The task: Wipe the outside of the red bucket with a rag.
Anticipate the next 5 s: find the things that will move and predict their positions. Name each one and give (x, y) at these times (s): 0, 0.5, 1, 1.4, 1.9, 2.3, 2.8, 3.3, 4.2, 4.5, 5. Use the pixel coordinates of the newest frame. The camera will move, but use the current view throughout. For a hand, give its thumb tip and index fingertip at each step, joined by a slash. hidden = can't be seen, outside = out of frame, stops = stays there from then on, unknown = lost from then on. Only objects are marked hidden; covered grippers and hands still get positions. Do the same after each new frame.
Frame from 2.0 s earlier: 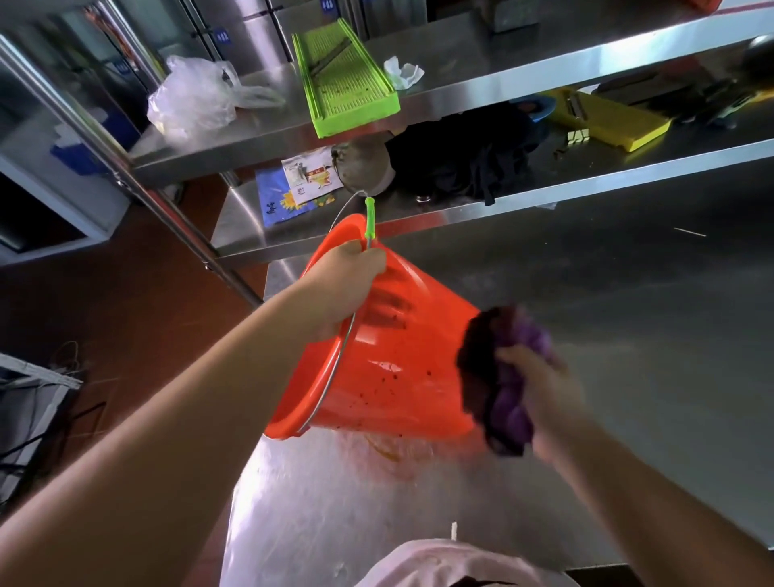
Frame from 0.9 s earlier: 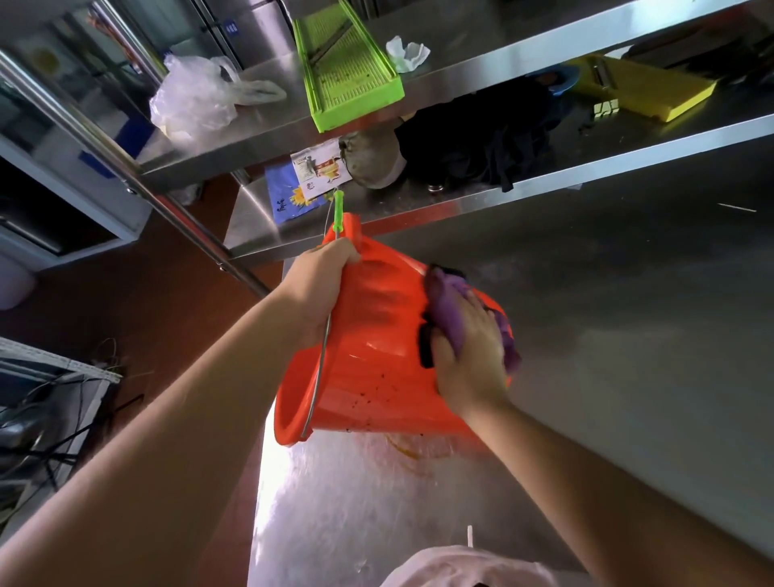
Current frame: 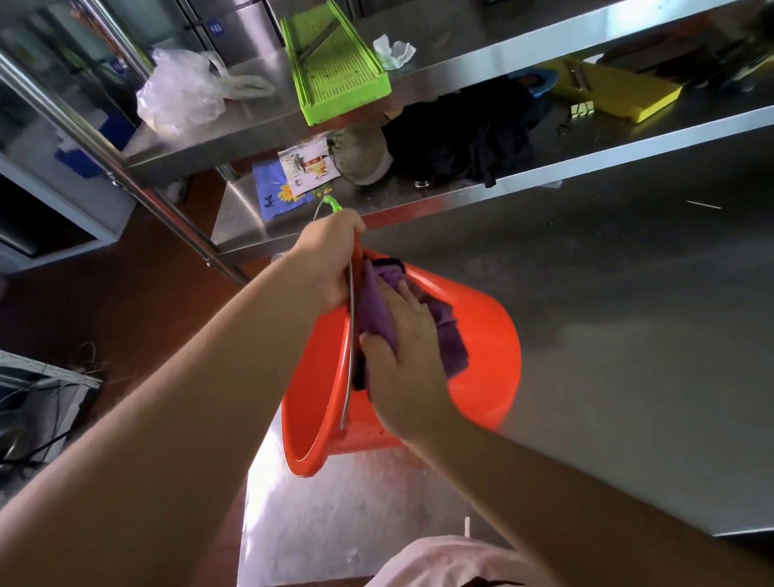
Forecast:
red plastic bucket: (397, 361) (389, 353) (392, 351) (389, 368) (395, 370) (392, 369) (385, 369) (411, 357) (399, 348) (405, 351) (424, 344)
purple rag with black trim: (405, 321) (506, 344) (507, 361) (506, 368) (459, 331) (398, 330) (508, 372) (530, 353) (513, 348) (519, 356) (531, 322)
left hand: (359, 243)/(358, 241) (354, 233)/(359, 232) (384, 261)/(393, 277) (348, 291)/(363, 301) (352, 251)/(367, 271) (342, 253)/(357, 272) (326, 240)/(336, 279) (368, 251)/(368, 261) (356, 228)/(361, 258) (350, 232)/(358, 263) (398, 236)/(408, 246)
right hand: (372, 338)/(367, 286) (506, 352)/(498, 326) (513, 350)/(507, 336) (514, 342)/(505, 326) (431, 335)/(426, 315) (379, 357)/(371, 316) (509, 364)/(500, 345) (535, 342)/(521, 336) (515, 354)/(517, 338) (534, 338)/(527, 332) (529, 294)/(513, 303)

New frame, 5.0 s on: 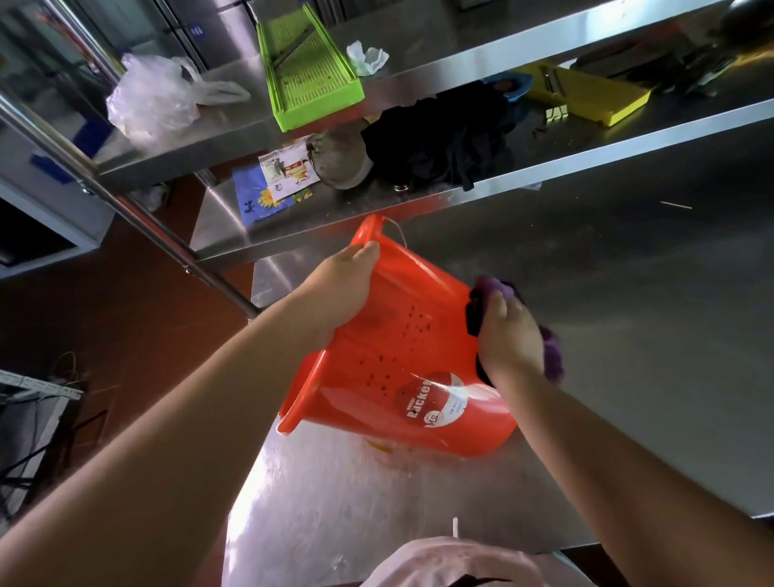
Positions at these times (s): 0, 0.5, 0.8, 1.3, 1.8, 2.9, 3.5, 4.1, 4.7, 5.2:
purple rag with black trim: (508, 324) (449, 304) (512, 342) (532, 376) (429, 275) (533, 358) (428, 280) (520, 354) (512, 324) (458, 331)
left hand: (372, 242)/(384, 251) (355, 236)/(363, 257) (348, 223)/(366, 249) (364, 252)/(375, 247) (381, 239)/(385, 241) (370, 248)/(375, 264) (385, 235)/(391, 254) (352, 230)/(359, 257) (367, 224)/(385, 261) (359, 228)/(360, 256)
right hand: (504, 296)/(490, 305) (429, 311)/(435, 287) (519, 339)/(517, 337) (548, 324)/(536, 339) (427, 249)/(417, 248) (546, 328)/(537, 329) (403, 267)/(401, 252) (529, 337)/(523, 337) (498, 298)/(498, 304) (429, 350)/(441, 315)

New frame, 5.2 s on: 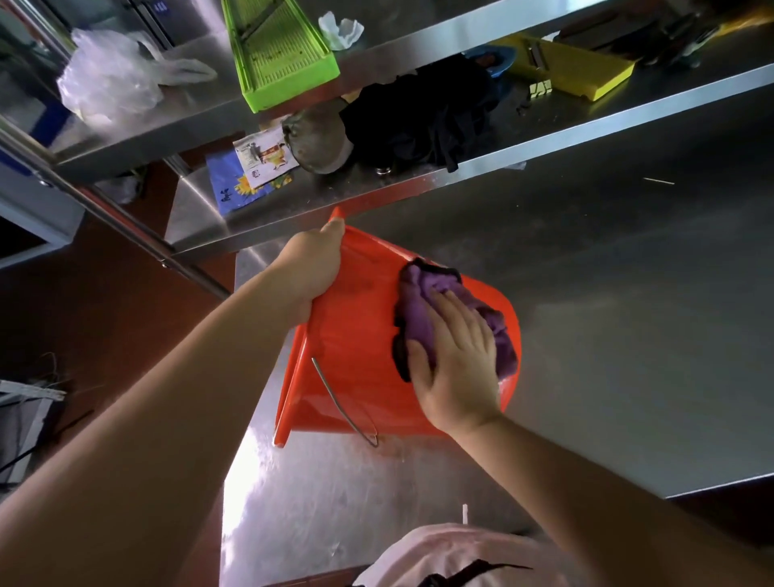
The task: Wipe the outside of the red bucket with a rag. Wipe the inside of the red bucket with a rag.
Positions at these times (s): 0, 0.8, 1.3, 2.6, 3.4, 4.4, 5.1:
red plastic bucket: (393, 336) (355, 323) (378, 340) (394, 357) (393, 353) (378, 336) (379, 338)
purple rag with black trim: (445, 317) (485, 448) (546, 359) (391, 244) (480, 291) (479, 303) (463, 284)
left hand: (339, 215)/(343, 244) (417, 253)/(409, 267) (503, 366)/(478, 326) (288, 274)/(286, 293) (287, 278)/(284, 289) (307, 301)/(280, 262) (313, 308)/(279, 271)
right hand: (417, 338)/(427, 302) (487, 389)/(470, 401) (549, 319)/(545, 340) (392, 252)/(382, 222) (487, 297)/(486, 260) (485, 302)/(486, 233) (473, 299)/(471, 223)

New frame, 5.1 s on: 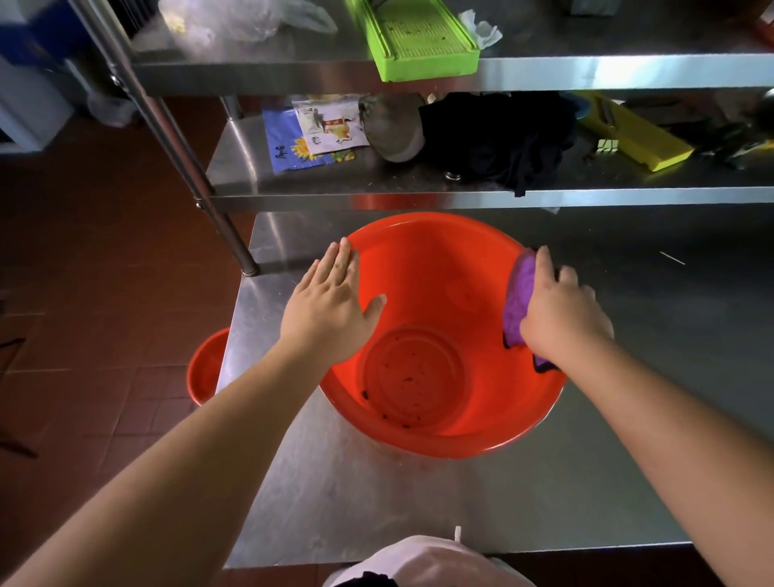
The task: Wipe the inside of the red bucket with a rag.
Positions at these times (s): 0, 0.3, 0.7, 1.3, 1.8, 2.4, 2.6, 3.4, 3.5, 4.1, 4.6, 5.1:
red plastic bucket: (438, 336) (437, 334) (442, 350) (446, 353) (455, 357) (464, 369) (465, 373) (442, 374) (442, 373) (456, 372) (460, 372) (464, 373)
purple rag with black trim: (525, 305) (535, 330) (516, 288) (546, 337) (544, 322) (554, 320) (550, 323) (515, 307) (509, 305) (537, 319) (559, 364) (543, 469)
left hand: (381, 290)/(350, 243) (383, 289)/(353, 247) (386, 304)/(361, 252) (387, 310)/(359, 265) (399, 306)/(370, 253) (399, 312)/(376, 260) (397, 320)/(369, 263) (399, 322)/(377, 265) (394, 321)/(369, 266) (395, 313)/(371, 263) (386, 313)/(373, 265) (394, 318)/(375, 265)
right hand: (532, 321)/(550, 250) (542, 336)/(566, 270) (525, 295)/(513, 231) (552, 343)/(573, 280) (551, 332)/(573, 270) (538, 318)/(573, 283) (548, 319)/(568, 275) (526, 312)/(510, 243) (518, 313)/(506, 242) (552, 327)/(542, 255) (568, 382)/(571, 301) (496, 444)/(533, 461)

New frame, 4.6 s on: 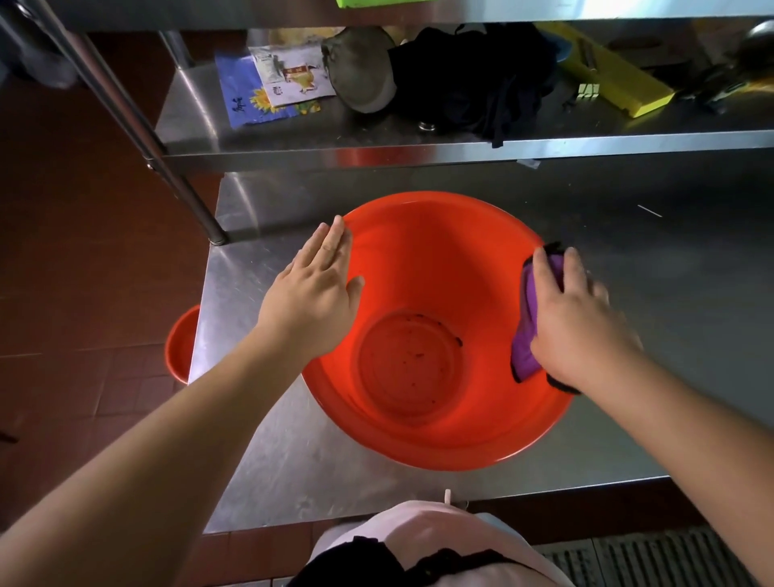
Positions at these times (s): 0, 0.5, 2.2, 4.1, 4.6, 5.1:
red plastic bucket: (435, 330) (440, 331) (451, 312) (443, 327) (438, 328) (433, 329)
purple rag with black trim: (535, 317) (518, 418) (440, 420) (428, 437) (467, 428) (510, 418)
left hand: (357, 274)/(341, 223) (366, 278)/(343, 223) (354, 317)/(315, 280) (346, 301)/(307, 269) unknown
right hand: (543, 334)/(547, 253) (472, 398)/(508, 412) (375, 397)/(390, 424) (407, 426)/(387, 425) unknown

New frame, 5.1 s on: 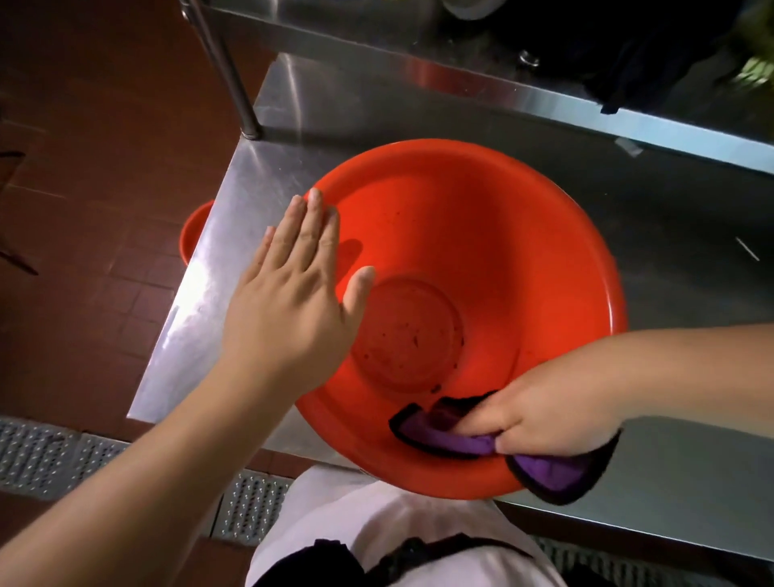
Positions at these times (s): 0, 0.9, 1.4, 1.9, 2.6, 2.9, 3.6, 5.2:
purple rag with black trim: (502, 445) (438, 407) (419, 422) (391, 443) (411, 405) (397, 434) (427, 408) (399, 468)
left hand: (364, 262)/(321, 205) (374, 266)/(345, 210) (432, 387)/(353, 315) (343, 283)/(290, 225) (346, 280)/(299, 223) (343, 285)/(296, 227) (341, 284)/(301, 221) (363, 291)/(327, 223)
right hand: (500, 445)/(445, 446) (416, 397)/(417, 393) unknown

